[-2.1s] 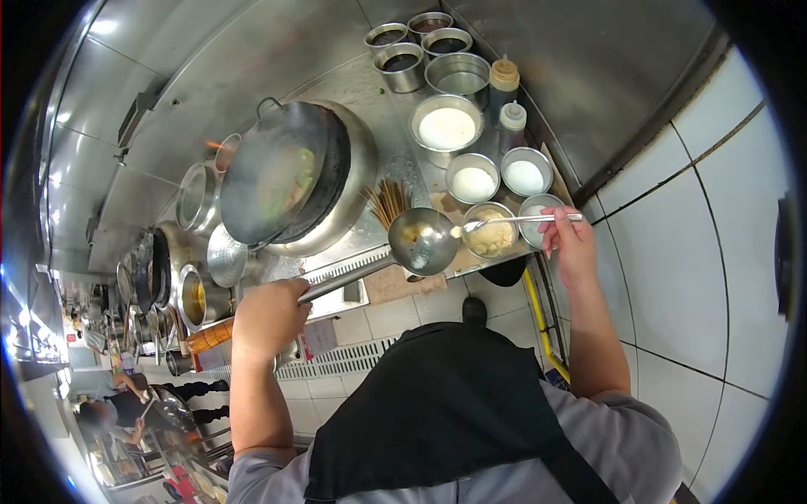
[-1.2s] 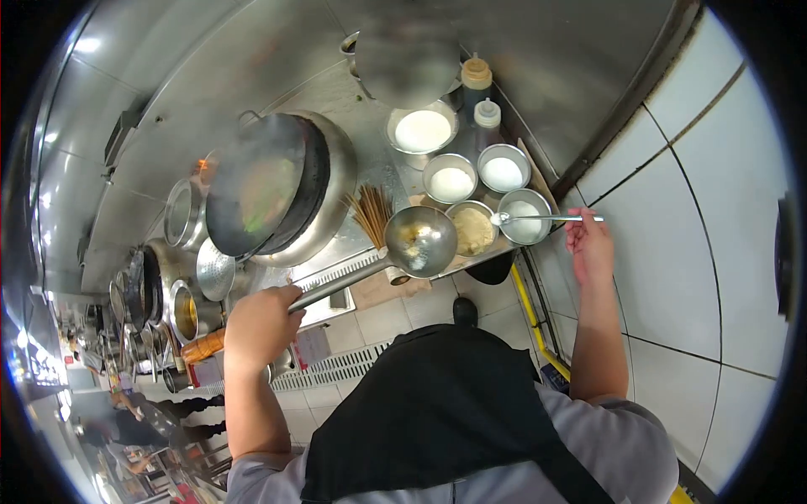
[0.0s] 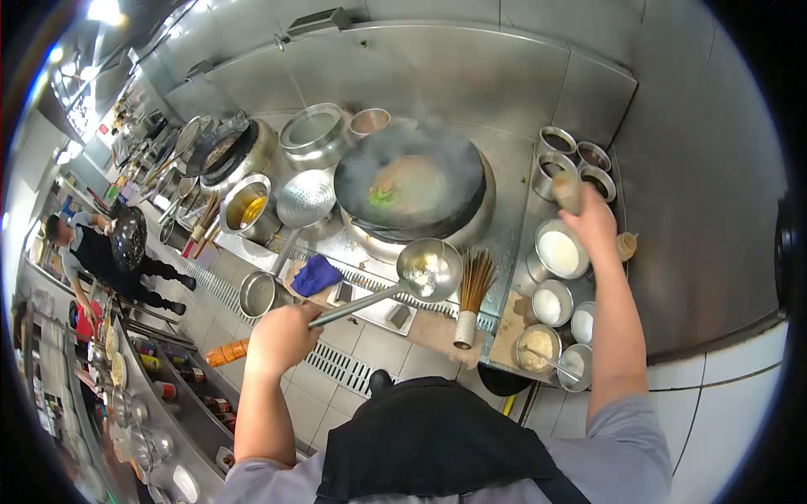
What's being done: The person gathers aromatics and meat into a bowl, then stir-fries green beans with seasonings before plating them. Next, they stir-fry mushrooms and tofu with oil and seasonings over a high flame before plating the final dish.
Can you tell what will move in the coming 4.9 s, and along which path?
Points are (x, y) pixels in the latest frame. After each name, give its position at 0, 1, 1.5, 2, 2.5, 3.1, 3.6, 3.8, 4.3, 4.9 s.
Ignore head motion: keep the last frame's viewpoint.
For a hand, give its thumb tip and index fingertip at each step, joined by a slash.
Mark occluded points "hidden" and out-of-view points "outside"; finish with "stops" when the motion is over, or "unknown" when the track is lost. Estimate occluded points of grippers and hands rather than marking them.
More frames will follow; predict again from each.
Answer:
steel ladle with wooden handle: (393, 291) (413, 284) (383, 279) (341, 180) (367, 168) (367, 166) (385, 191) (393, 210) (413, 197) (412, 198)
squeeze bottle with white cap: (571, 199) (613, 278) (604, 284) stops
dark sauce squeeze bottle with orange cap: (625, 246) (625, 246) (616, 249) (628, 155) (450, 169) (502, 200) (625, 214) (619, 236) (613, 249) (613, 249)
left hand: (319, 327)/(319, 315) (334, 322)/(330, 305) (301, 328)/(298, 313) (278, 226)/(278, 215) (328, 188)/(329, 185) (326, 195)/(327, 187) (361, 230)/(361, 234) (383, 233)/(386, 240) (428, 219)/(428, 223) (360, 273)/(371, 269)
right hand: (568, 214)/(583, 189) (610, 272)/(627, 266) (610, 244)/(628, 239) (611, 152)/(640, 138) (458, 184)/(465, 160) (485, 192)/(506, 165) (616, 203)/(641, 190) (615, 225)/(635, 215) (534, 236)/(548, 225) (430, 248)/(432, 239)

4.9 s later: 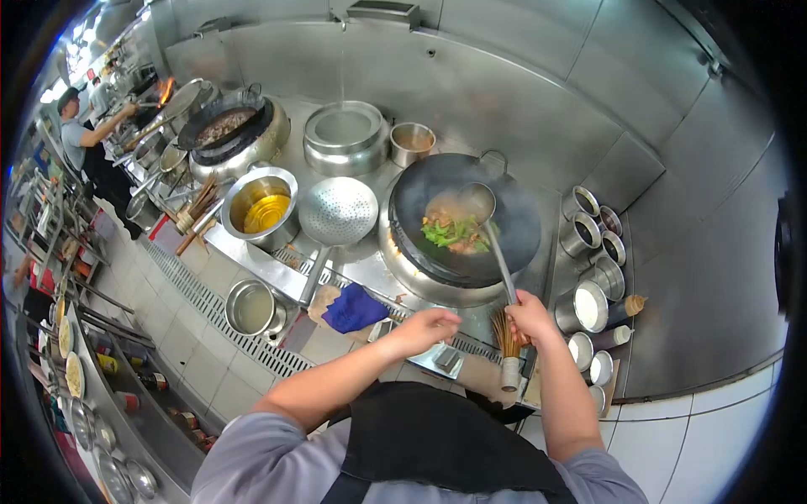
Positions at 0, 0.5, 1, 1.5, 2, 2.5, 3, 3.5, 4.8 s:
steel ladle with wooden handle: (496, 249) (495, 238) (484, 270) (517, 248) (496, 264) (529, 243) (520, 263) (489, 246) (521, 284)
left hand: (454, 327)/(458, 321) (369, 327)/(375, 320) (420, 293)/(424, 281) (465, 283)/(453, 281) (461, 281)/(449, 280) (465, 278)/(456, 273) (315, 298)/(313, 294) (304, 303)/(302, 297) (364, 327)/(359, 308)
right hand: (511, 303)/(509, 294) (494, 288)/(493, 279) (519, 348)/(522, 316) (520, 297)/(528, 277) (520, 329)/(520, 302) (524, 301)/(533, 283) (515, 330)/(526, 309) (492, 298)/(495, 286) (528, 369)/(539, 346)

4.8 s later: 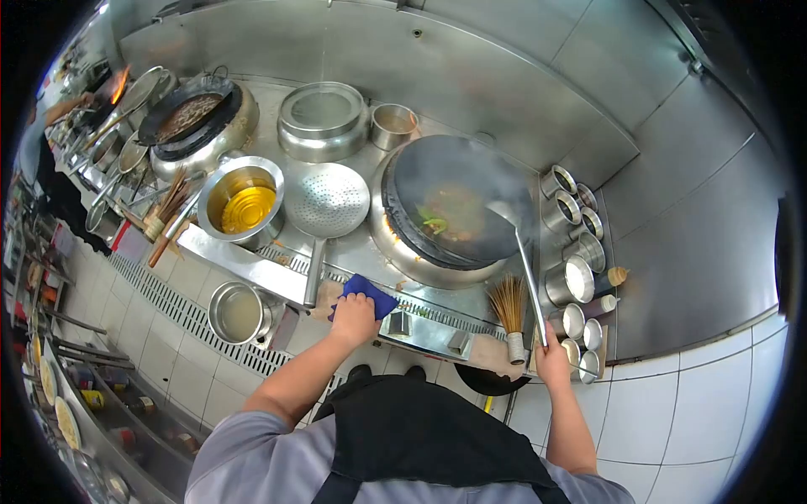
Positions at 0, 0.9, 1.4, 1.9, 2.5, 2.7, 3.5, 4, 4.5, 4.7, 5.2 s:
steel ladle with wooden handle: (526, 265) (337, 123) (458, 91) (613, 275) (604, 318) (605, 318) (602, 318) (604, 313) (513, 237) (508, 251) (506, 252)
blue cloth: (368, 296) (299, 317) (308, 297) (479, 329) (555, 290) (556, 292) (559, 295) (561, 305) (453, 308) (437, 277) (452, 274)
left hand: (375, 321)/(367, 302) (284, 317)/(295, 298) (293, 297)/(320, 271) (479, 309)/(487, 329) (563, 281)/(557, 285) (564, 283)/(559, 287) (567, 285)/(564, 290) (567, 296)/(563, 303) (437, 282)/(461, 294) (422, 254)/(443, 263) (459, 257)/(458, 253)
right hand: (540, 343)/(547, 321) (345, 130)/(345, 133) (475, 121)/(479, 124) (608, 344)/(608, 338) (595, 375)/(594, 371) (595, 372)/(592, 370) (593, 376)/(590, 371) (599, 373)/(595, 368) (522, 293)/(519, 293) (531, 309)/(525, 305) (530, 333)/(532, 312)

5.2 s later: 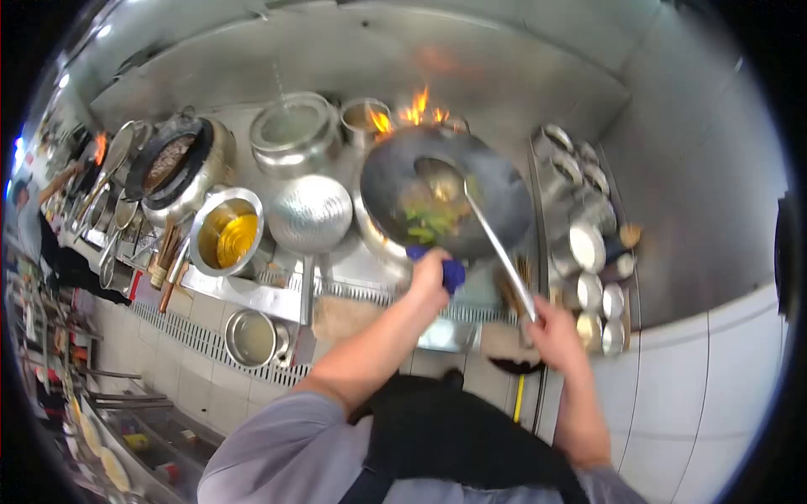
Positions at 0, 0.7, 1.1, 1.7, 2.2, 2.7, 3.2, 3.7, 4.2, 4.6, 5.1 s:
steel ladle with wooden handle: (492, 237) (520, 245) (504, 235) (512, 262) (514, 250) (334, 209) (254, 244) (480, 197) (497, 269) (504, 253) (515, 253)
black wok: (445, 192) (445, 213) (443, 217) (447, 211) (445, 198) (442, 185) (442, 185) (442, 185) (449, 197) (440, 222) (442, 207)
blue cloth: (441, 268) (434, 301) (424, 314) (432, 302) (429, 275) (388, 329) (353, 343) (422, 266) (442, 283) (422, 323) (422, 299)
left hand: (446, 249)/(444, 245) (440, 283)/(439, 287) (432, 296)/(432, 299) (437, 277)/(437, 282) (434, 259)/(434, 263) (384, 308)/(401, 315) (344, 320)/(364, 327) (407, 238)/(433, 250) (446, 254)/(453, 249) (428, 295)/(429, 292) (423, 280)/(423, 278)
right hand: (530, 323)/(531, 298) (578, 323)/(574, 295) (552, 312)/(549, 286) (576, 334)/(569, 305) (560, 339)/(563, 306) (404, 296)/(391, 269) (302, 280)/(294, 272) (481, 253)/(482, 239) (575, 351)/(564, 318) (553, 329)/(550, 294) (542, 344)/(537, 324)

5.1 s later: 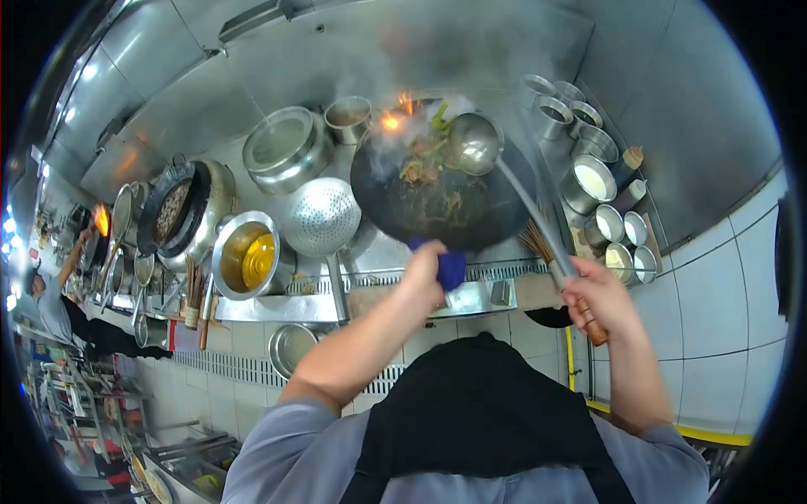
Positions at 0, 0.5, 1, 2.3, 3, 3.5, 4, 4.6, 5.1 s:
steel ladle with wooden handle: (521, 195) (520, 227) (525, 201) (518, 190) (524, 187) (519, 197) (472, 230) (444, 471) outside
black wok: (441, 174) (465, 188) (454, 176) (453, 176) (446, 171) (444, 157) (432, 209) (395, 481) outside
blue cloth: (446, 266) (451, 290) (451, 263) (429, 282) (449, 250) (436, 272) (428, 310) (463, 493) outside
left hand: (443, 247)/(442, 246) (450, 274)/(445, 262) (448, 240)/(450, 238) (429, 269)/(423, 259) (442, 226)/(444, 229) (435, 259)/(427, 247) (423, 293)/(426, 296) (451, 491)/(454, 490) outside
right hand: (572, 277)/(562, 260) (557, 253)/(553, 263) (574, 240)/(545, 236) (558, 215)/(551, 224) (577, 233)/(557, 229) (568, 232)/(556, 228) (562, 281)/(528, 269) (539, 419)/(504, 433) outside

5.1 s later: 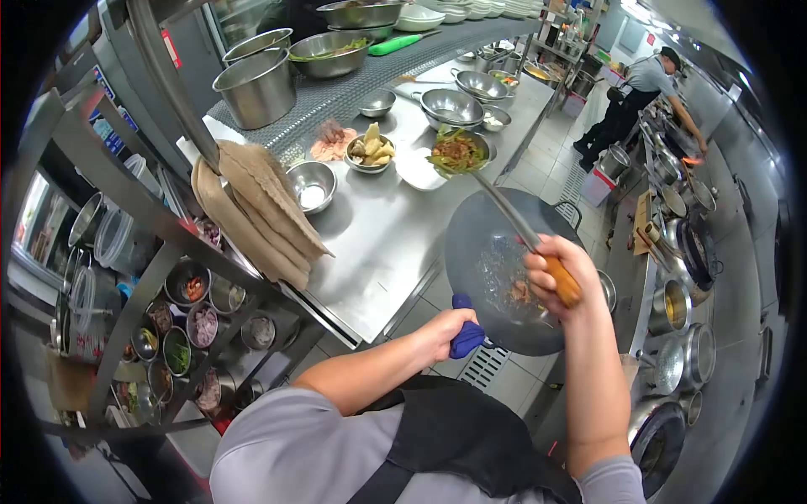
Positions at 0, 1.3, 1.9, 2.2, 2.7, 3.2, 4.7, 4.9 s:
steel ladle with wooden handle: (504, 205) (546, 223) (527, 264) (527, 283) (528, 263) (457, 191) (659, 481) (703, 459)
black wok: (517, 271) (500, 242) (522, 265) (522, 265) (518, 245) (484, 239) (676, 437) (676, 443)
blue cloth: (467, 331) (445, 300) (477, 316) (470, 312) (469, 296) (427, 296) (648, 424) (650, 439)
left hand: (476, 319)/(476, 323) (458, 288)/(460, 293) (484, 307)/(485, 306) (479, 304)/(481, 302) (475, 289)/(475, 287) (436, 283)/(436, 283) (655, 423)/(653, 422) (656, 438)/(655, 438)
right hand: (543, 248)/(531, 248) (570, 303)/(565, 281) (537, 323)/(531, 314) (541, 336)/(530, 324) (537, 323)/(530, 317) (489, 271)/(495, 238) outside (659, 487)/(667, 487)

